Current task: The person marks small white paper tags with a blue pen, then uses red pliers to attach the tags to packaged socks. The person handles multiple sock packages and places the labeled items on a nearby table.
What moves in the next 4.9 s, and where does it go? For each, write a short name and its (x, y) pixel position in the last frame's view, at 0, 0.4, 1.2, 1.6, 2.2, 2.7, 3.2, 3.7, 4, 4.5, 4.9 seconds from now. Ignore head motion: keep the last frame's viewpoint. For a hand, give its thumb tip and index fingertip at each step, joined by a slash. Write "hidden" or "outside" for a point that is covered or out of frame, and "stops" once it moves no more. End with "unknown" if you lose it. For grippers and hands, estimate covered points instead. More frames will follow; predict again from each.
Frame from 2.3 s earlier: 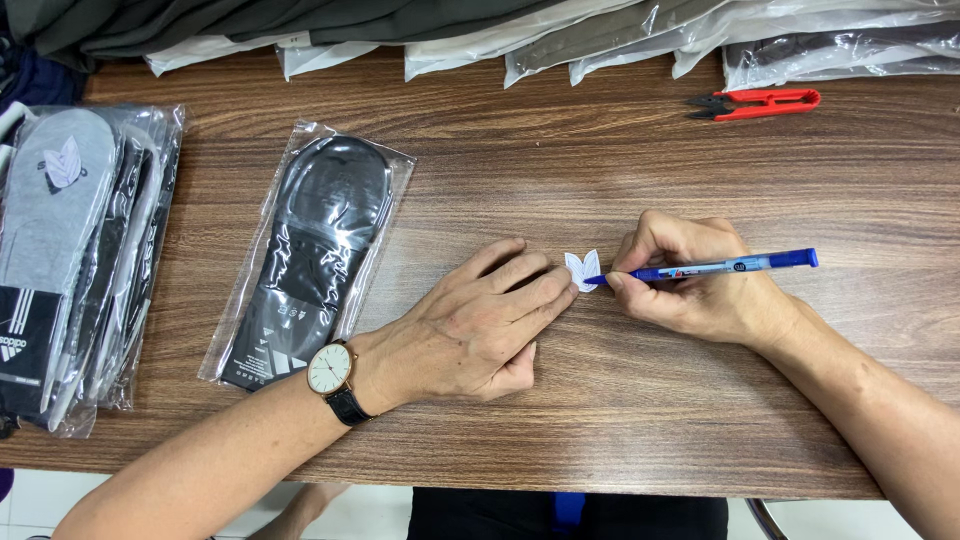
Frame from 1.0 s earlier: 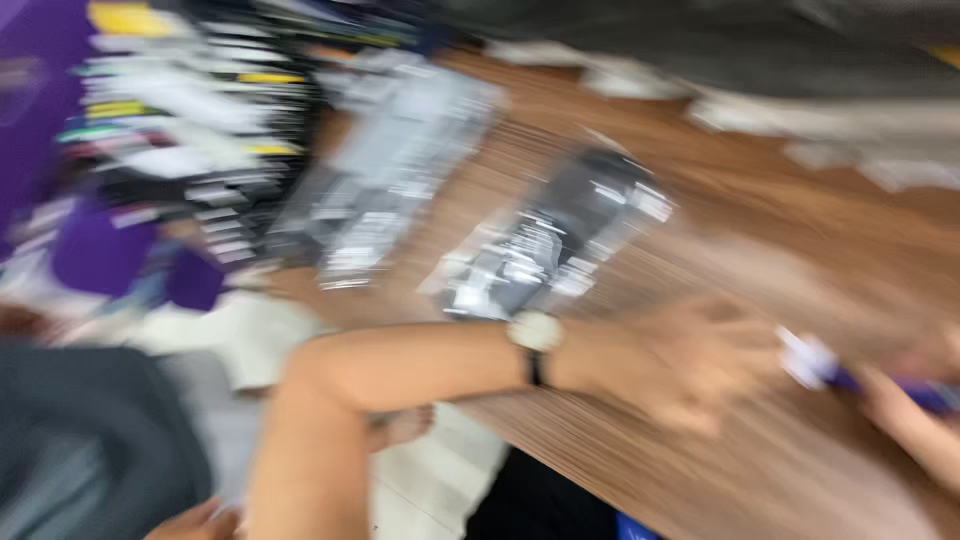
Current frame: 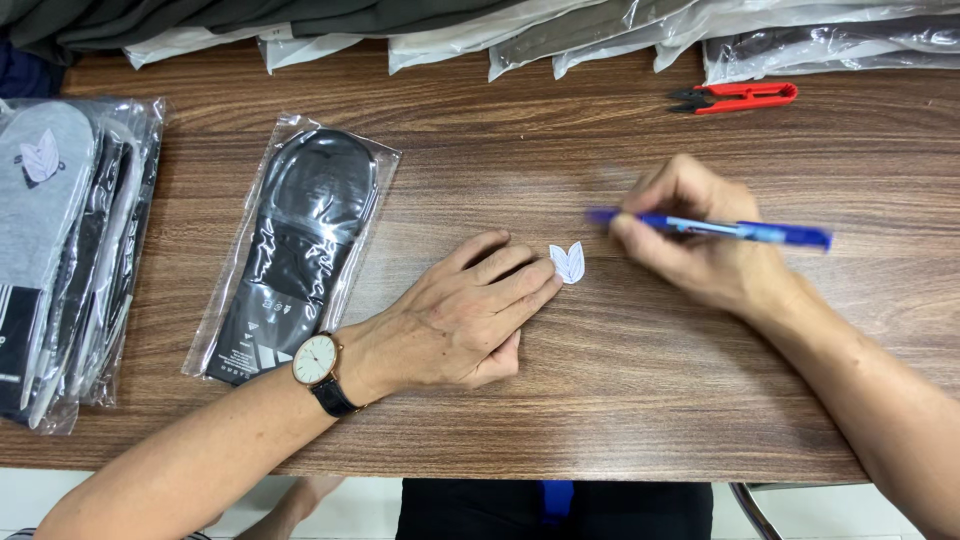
blue ballpoint pen: (711, 228) (731, 222) stops
red snips: (735, 98) (735, 98) (735, 98) (735, 98) (725, 71) (699, 125) (714, 188) (640, 171) (593, 121) (569, 162) (561, 160)
white leaf-shaped paper tag: (567, 262) (566, 282) (596, 312) (611, 328) (600, 349) (565, 360) (558, 349) (613, 310) (552, 215) (508, 173) (514, 187)
left hand: (511, 331)/(555, 278) (548, 304)/(541, 279) unknown
right hand: (617, 225)/(634, 217) (752, 136)/(754, 88) unknown

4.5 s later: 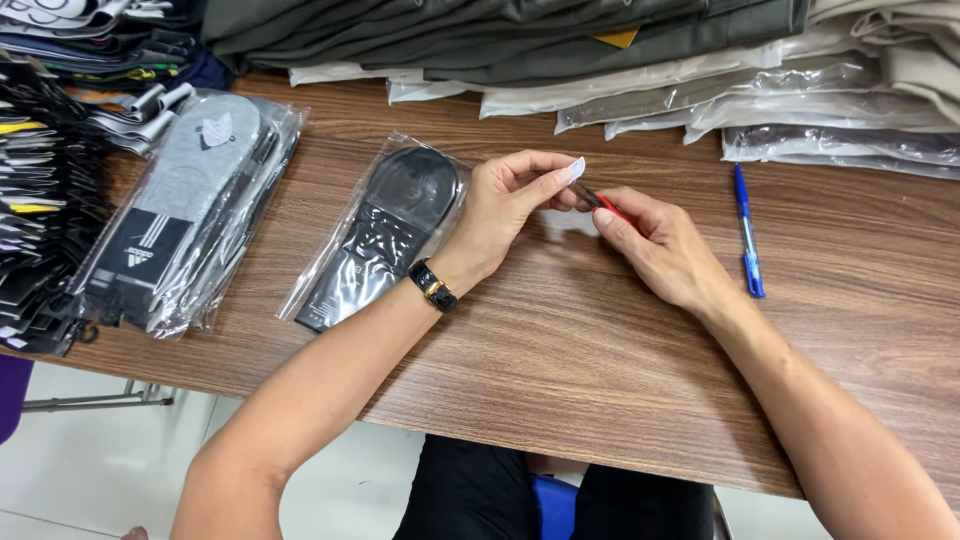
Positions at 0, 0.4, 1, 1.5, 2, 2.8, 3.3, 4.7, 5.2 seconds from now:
red snips: (606, 206) (599, 204) (606, 206) (607, 213) (608, 216) (612, 221) (624, 214) (619, 210) (642, 207)
white leaf-shaped paper tag: (574, 170) (578, 176) (582, 180) (584, 189) (587, 189) (590, 196) (570, 170) (589, 190) (586, 196)
left hand: (566, 175)/(576, 165) (567, 181)/(579, 171) (571, 187)/(582, 176) (575, 191)/(583, 182) (577, 191)/(586, 184) (583, 198)/(586, 194) (565, 171)/(569, 159) (582, 192)/(580, 175) (581, 196)/(583, 172)
right hand: (598, 217)/(585, 206) (601, 210)/(583, 213) (607, 213)/(584, 209) (606, 220)/(586, 230) (602, 218)/(594, 238) (604, 227)/(593, 237) (608, 222)/(593, 231) (612, 215)/(586, 223) (624, 220)/(619, 194)

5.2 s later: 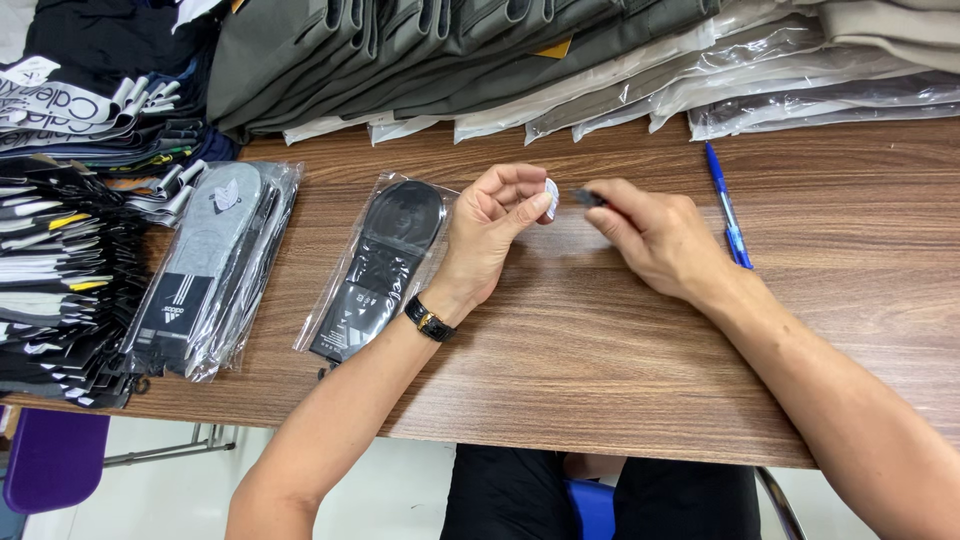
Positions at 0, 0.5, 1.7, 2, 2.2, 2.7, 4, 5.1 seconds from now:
red snips: (597, 199) (588, 218) (584, 220) (584, 223) (583, 224) (639, 196) (651, 180) (651, 180)
white leaf-shaped paper tag: (549, 197) (557, 202) (562, 205) (562, 211) (562, 208) (560, 206) (603, 195) (528, 269)
black socks in clear package: (379, 270) (379, 270) (379, 270) (379, 270) (379, 270) (379, 270) (419, 270) (492, 324)
left hand: (543, 198)/(543, 174) (551, 205)/(560, 187) (552, 208)/(562, 191) (551, 210)/(559, 193) (551, 208)/(560, 191) (551, 204)/(562, 188) (461, 305)/(438, 266) (551, 337)/(537, 325)
right hand: (588, 214)/(582, 189) (592, 216)/(570, 243) (588, 219)/(574, 246) (588, 226)/(576, 246) (590, 226)/(576, 247) (593, 210)/(595, 153) (613, 195)/(614, 198) (539, 264)/(523, 269)

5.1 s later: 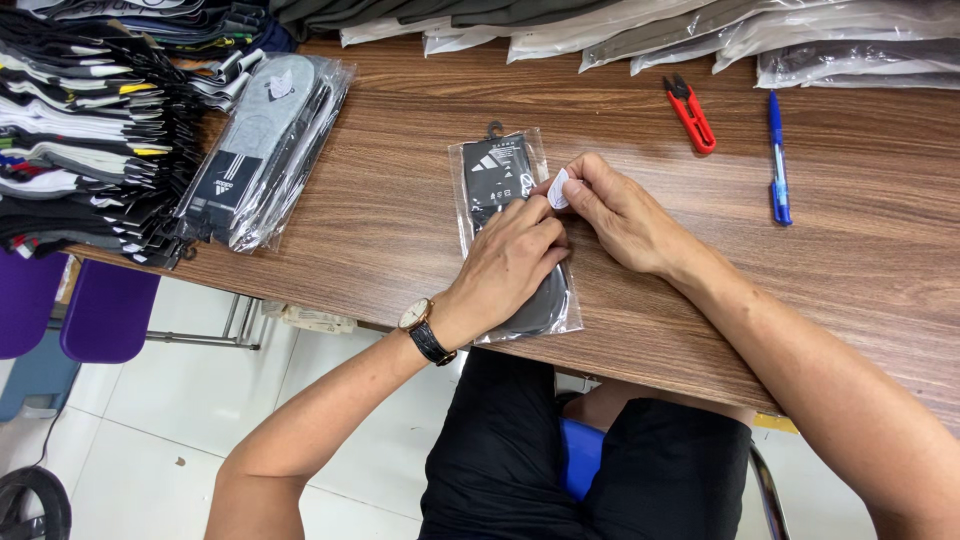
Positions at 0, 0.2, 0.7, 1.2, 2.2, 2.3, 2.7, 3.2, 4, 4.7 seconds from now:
white leaf-shaped paper tag: (558, 189) (566, 177) (563, 184) (567, 187) (580, 292) (583, 305) (616, 337) (621, 322) (620, 333) (612, 305)
black socks in clear package: (514, 233) (518, 232) (514, 234) (521, 226) (535, 237) (531, 240) (554, 231) (553, 222) (561, 223) (570, 220)
left hand: (568, 255)/(557, 242) (572, 259)/(564, 246) (557, 253)/(552, 253) (534, 284)/(535, 277) (573, 398)/(576, 373) (554, 353)/(554, 328) (585, 352)/(582, 318) (601, 345)/(595, 309) (597, 320)/(587, 312) (600, 326)/(596, 311)
right hand: (569, 183)/(553, 191) (578, 169)/(563, 186) (574, 179)/(573, 191) (577, 179)/(574, 194) (591, 290)/(585, 293) (602, 305)/(598, 303) (635, 344)/(630, 329) (637, 343)/(631, 316) (620, 358)/(630, 334) (629, 371)/(626, 322)

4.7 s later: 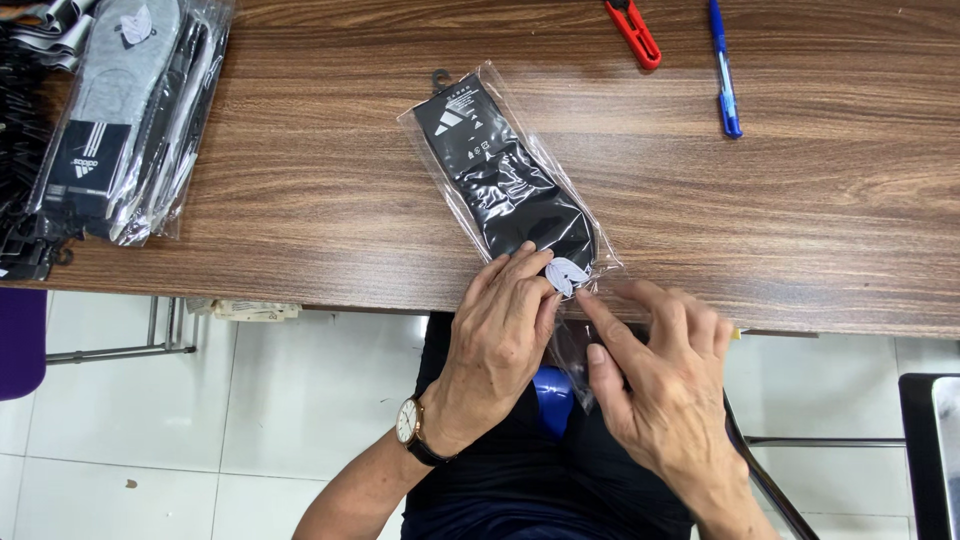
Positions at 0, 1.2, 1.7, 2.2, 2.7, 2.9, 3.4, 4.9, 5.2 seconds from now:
white leaf-shaped paper tag: (566, 276) (534, 252) (536, 255) (525, 256) (533, 267) (547, 265) outside hidden hidden
black socks in clear package: (507, 183) (491, 187) (483, 194) (485, 196) (493, 223) (497, 236) (140, 81) hidden hidden
left hand: (554, 298)/(548, 283) (554, 337)/(523, 241) (563, 353)/(521, 246) (547, 370)/(498, 255) (480, 207)/(538, 173) (503, 226)/(539, 189) (160, 92)/(129, 68) unknown
right hand: (590, 343)/(582, 291) (618, 309)/(604, 236) (563, 283)/(546, 226) (535, 341)/(544, 235) (628, 280)/(609, 214) (624, 259)/(609, 217) (623, 261)/(618, 224) outside outside

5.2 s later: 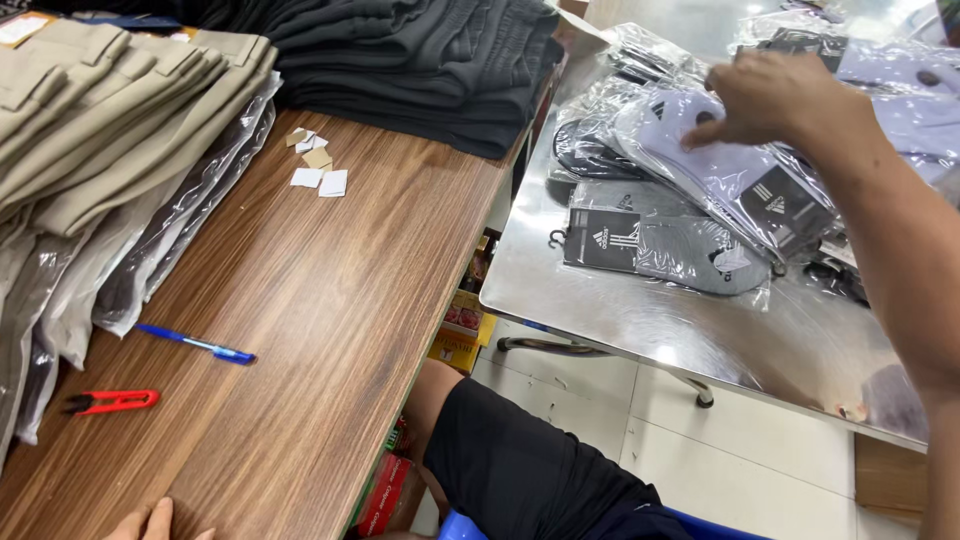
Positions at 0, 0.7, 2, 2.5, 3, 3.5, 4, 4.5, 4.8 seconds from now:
lavender socks in clear package: (878, 67) (878, 67) (878, 67) (875, 28) outside (235, 511) outside outside outside
lavender socks in clear package with round sticker: (732, 168) (833, 57) (833, 57) (833, 57) (833, 57) hidden hidden hidden hidden
black socks in clear package with striped label: (603, 148) (625, 157) (683, 117) (680, 130) (680, 130) hidden hidden hidden hidden
white rectangular paper tag: (333, 183) (333, 183) (333, 183) (333, 183) (333, 183) (333, 183) (318, 187) (267, 253) (223, 310)
right hand: (682, 149)/(707, 99) (586, 186)/(602, 156) (680, 122)/(699, 91) (856, 70)/(911, 29) outside (333, 338)/(268, 276) (328, 182)/(334, 165) unknown

